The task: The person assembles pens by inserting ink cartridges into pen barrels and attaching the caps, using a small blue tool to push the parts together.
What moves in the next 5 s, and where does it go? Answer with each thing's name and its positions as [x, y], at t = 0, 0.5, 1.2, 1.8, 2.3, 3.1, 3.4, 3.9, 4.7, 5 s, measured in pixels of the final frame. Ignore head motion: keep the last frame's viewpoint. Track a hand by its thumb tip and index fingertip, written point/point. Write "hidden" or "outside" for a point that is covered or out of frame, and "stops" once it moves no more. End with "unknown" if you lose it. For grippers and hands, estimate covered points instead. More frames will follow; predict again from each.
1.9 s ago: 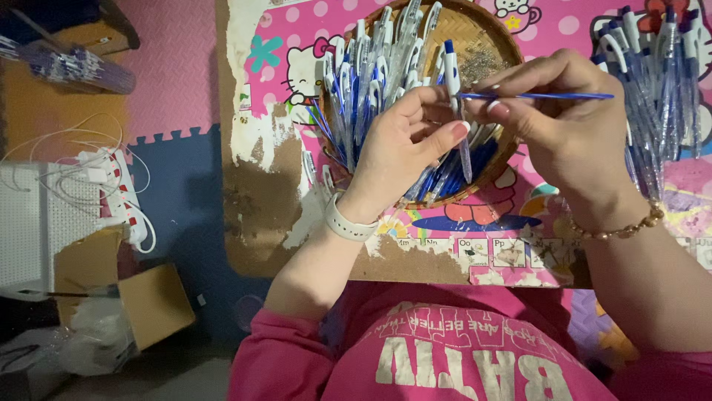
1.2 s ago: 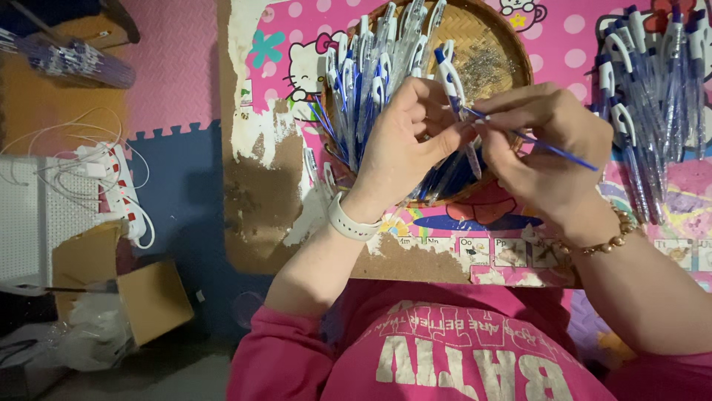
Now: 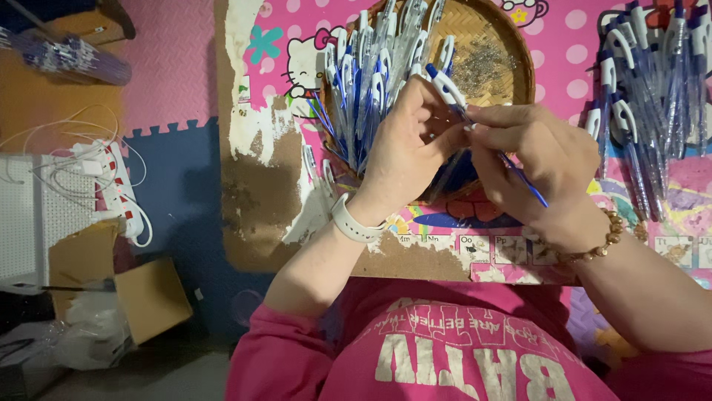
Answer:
thin blue stick tool: [511, 165] [525, 155] [570, 62] [602, 42] [555, 58] [588, 36] [598, 32] [591, 38] [605, 33] [629, 32]
clear pen barrel with white clip: [464, 115] [463, 116] [468, 124] [446, 127] [450, 126] [437, 46] [373, 68] hidden hidden hidden
blue pen plunger: [432, 70] [426, 74] [510, 65] [521, 85] hidden hidden hidden hidden hidden hidden
blue ink cartridge: hidden hidden hidden hidden hidden [495, 54] [501, 43] [501, 52] [514, 53] [525, 65]
left hand: [476, 131]/[445, 115] [475, 132]/[450, 107] [466, 137]/[480, 112] [453, 138]/[472, 100] [460, 130]/[467, 101] [414, 54]/[412, 25] [340, 80]/[338, 70] [377, 115]/[369, 112] [481, 65]/[482, 46] [458, 55]/[470, 33]
right hand: [481, 121]/[467, 140] [476, 142]/[467, 154] [522, 72]/[515, 93] [542, 49]/[548, 41] [512, 65]/[523, 114] [529, 55]/[524, 59] [545, 42]/[542, 55] [544, 44]/[542, 52] [555, 35]/[554, 50] [574, 37]/[577, 54]

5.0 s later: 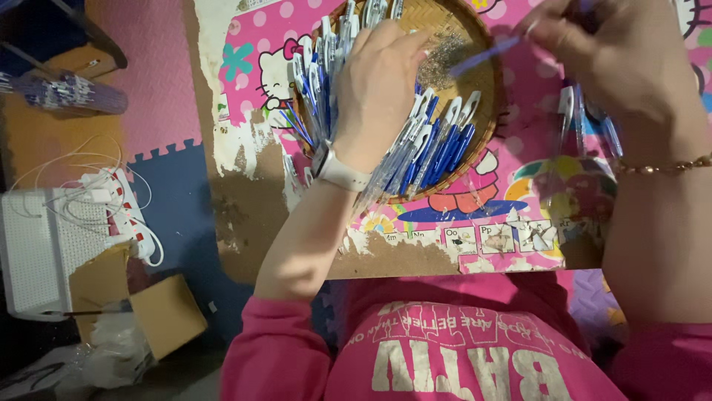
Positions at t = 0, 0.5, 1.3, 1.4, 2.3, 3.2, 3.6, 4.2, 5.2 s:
thin blue stick tool: [584, 9] [450, 128] [598, 8] outside [530, 85] [482, 133] [485, 138] [472, 152] [550, 95]
blue pen plunger: hidden hidden hidden hidden [412, 28] [406, 47] [400, 54] [399, 59] [407, 39]
left hand: [419, 52]/[428, 28] [407, 77]/[410, 50] [412, 100]/[423, 90] [416, 105]/[425, 96] [429, 124]/[413, 74] [439, 129]/[418, 89] [433, 128]/[427, 76] [438, 123]/[430, 80] [433, 123]/[429, 59]
right hand: [530, 20]/[535, 38] [437, 152]/[429, 127] [575, 47]/[596, 10] [567, 36]/[586, 20] [463, 78]/[476, 80] [445, 101]/[439, 138] [443, 111]/[428, 120] [442, 113]/[442, 125] [512, 81]/[461, 82]

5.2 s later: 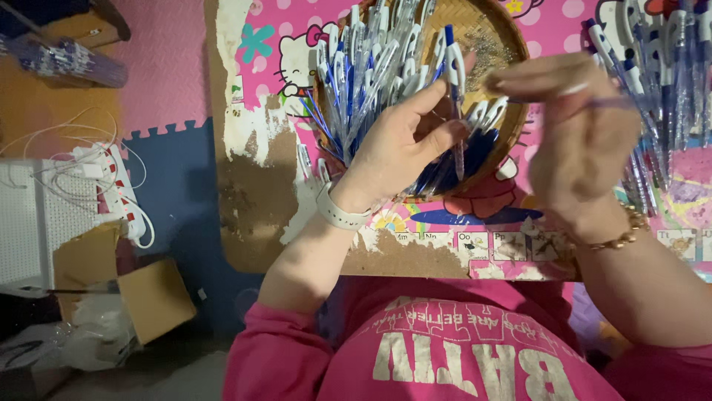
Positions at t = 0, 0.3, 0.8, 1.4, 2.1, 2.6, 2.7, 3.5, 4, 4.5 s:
thin blue stick tool: [606, 102] [565, 36] [593, 25] [500, 81] [621, 78] [633, 59] [635, 56] [650, 33] [600, 41] [560, 47]
clear pen barrel with white clip: [457, 106] [471, 123] [461, 135] [436, 96] [500, 75] [573, 30] [569, 31] [543, 61] hidden hidden
blue pen plunger: [449, 35] [502, 57] [523, 62] hidden hidden hidden hidden hidden hidden hidden
blue ink cartridge: hidden hidden hidden hidden [489, 78] [449, 59] [439, 55] [412, 72] hidden hidden
left hand: [466, 123]/[469, 58] [464, 149]/[475, 92] [451, 152]/[468, 109] [436, 120]/[440, 67] [421, 88]/[433, 72] [398, 75]/[405, 68] [387, 70]/[392, 67] [386, 73]/[380, 79] [414, 99]/[413, 77] [410, 101]/[405, 76]
right hand: [570, 84]/[509, 83] [531, 51]/[511, 51] [548, 29]/[538, 49] [483, 122]/[499, 120] [540, 88]/[554, 60] [676, 4]/[658, 27] [672, 1]/[657, 35] [600, 3]/[611, 23] [421, 176]/[400, 179] [553, 44]/[552, 37]

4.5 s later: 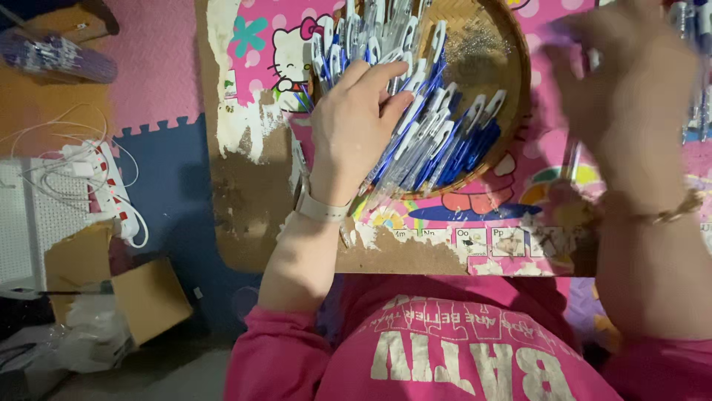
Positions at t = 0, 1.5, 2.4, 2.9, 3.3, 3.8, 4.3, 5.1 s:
thin blue stick tool: [562, 39] [568, 76] [526, 139] [515, 139] [513, 150] [512, 148] [627, 63] [612, 4]
clear pen barrel with white clip: hidden [454, 93] [454, 101] [453, 100] [455, 98] [456, 102] [461, 102] [456, 127]
blue pen plunger: hidden [457, 24] [444, 38] [437, 41] [435, 39] [433, 45] [487, 32] [531, 43]
left hand: [408, 95]/[403, 69] [451, 112]/[459, 88] [463, 122]/[456, 96] [461, 123]/[455, 98] [459, 120]/[457, 96] [461, 124]/[455, 97] [459, 127]/[473, 96] [451, 143]/[473, 79]
right hand: [555, 35]/[554, 28] [529, 74]/[500, 66] [484, 99]/[473, 118] [478, 101]/[468, 110] [487, 108]/[476, 119] [479, 107]/[479, 115] [601, 41]/[535, 34] [569, 10]/[546, 27]

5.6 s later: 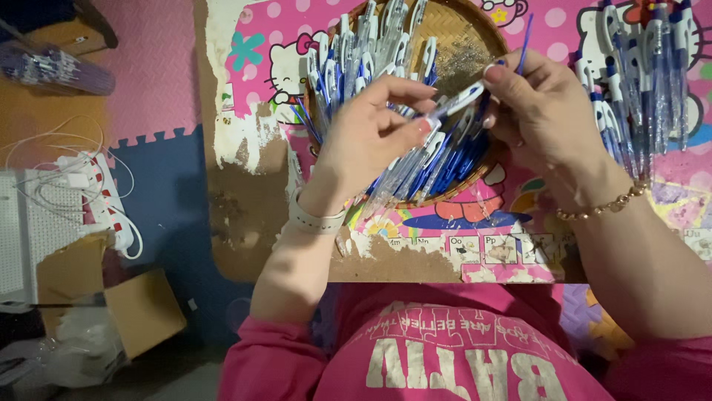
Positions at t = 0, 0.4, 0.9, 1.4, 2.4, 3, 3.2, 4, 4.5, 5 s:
thin blue stick tool: [523, 53] [513, 57] [539, 46] [585, 33] [568, 41] [567, 50] [503, 92] [554, 20] [583, 16] [588, 41]
clear pen barrel with white clip: [428, 119] [419, 93] [387, 78] [358, 55] hidden hidden hidden hidden hidden hidden
blue pen plunger: [487, 95] [474, 112] [497, 92] [544, 64] [530, 67] [545, 85] [531, 83] [481, 75] stops
blue ink cartridge: hidden [430, 95] [452, 81] [485, 53] [469, 73] [476, 116] [447, 152] hidden hidden hidden
left hand: [428, 129]/[432, 100] [411, 105]/[407, 71] [370, 83]/[365, 44] [323, 64]/[317, 36] [437, 95]/[428, 65] [424, 83]/[423, 52] [404, 81]/[411, 60] [454, 151]/[456, 139] [456, 144]/[462, 127] [470, 149]/[481, 117]
right hand: [488, 67]/[490, 79] [480, 86]/[467, 89] [489, 74]/[489, 81] [536, 43]/[537, 50] [523, 52]/[536, 64] [513, 86]/[514, 93] [466, 130]/[469, 139] [530, 26]/[514, 24] [587, 63]/[583, 59] [524, 66]/[537, 47]

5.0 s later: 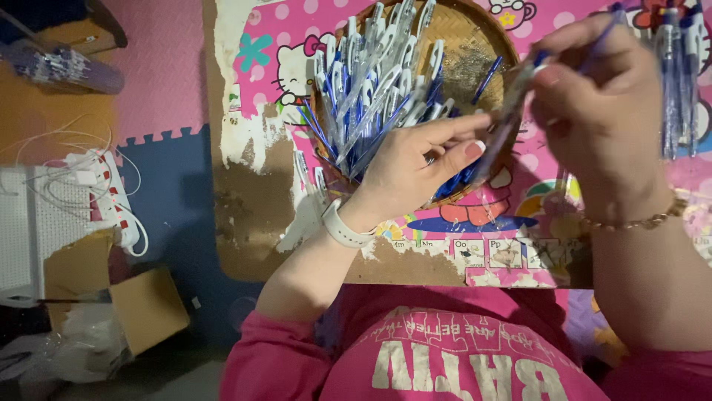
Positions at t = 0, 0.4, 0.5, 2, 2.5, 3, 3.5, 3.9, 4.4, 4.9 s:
thin blue stick tool: [599, 45] [551, 86] [556, 78] [509, 160] [512, 156] [531, 109] [553, 57] [622, 26] [517, 90] [535, 64]
clear pen barrel with white clip: [507, 117] [471, 129] [468, 127] [456, 113] [454, 112] [462, 122] [462, 146] [455, 149] [450, 138] [436, 82]
blue pen plunger: [540, 57] [474, 64] [467, 65] [436, 59] [428, 61] [489, 57] [503, 83] [543, 59] [519, 94] [498, 124]
left hand: [477, 152]/[489, 120] [467, 145]/[473, 134] [466, 143]/[466, 134] [464, 136]/[449, 103] [461, 136]/[441, 114] [457, 144]/[467, 104] [466, 156]/[481, 115] [456, 159]/[480, 121] [455, 146]/[467, 99] [412, 95]/[419, 68]
right hand: [533, 70]/[547, 51] [581, 48]/[513, 67] [602, 52]/[520, 70] [476, 124]/[479, 130] [468, 121]/[462, 136] [546, 52]/[506, 71] [500, 80]/[509, 90] [581, 23]/[575, 46] [483, 105]/[475, 81] [485, 92]/[491, 85]

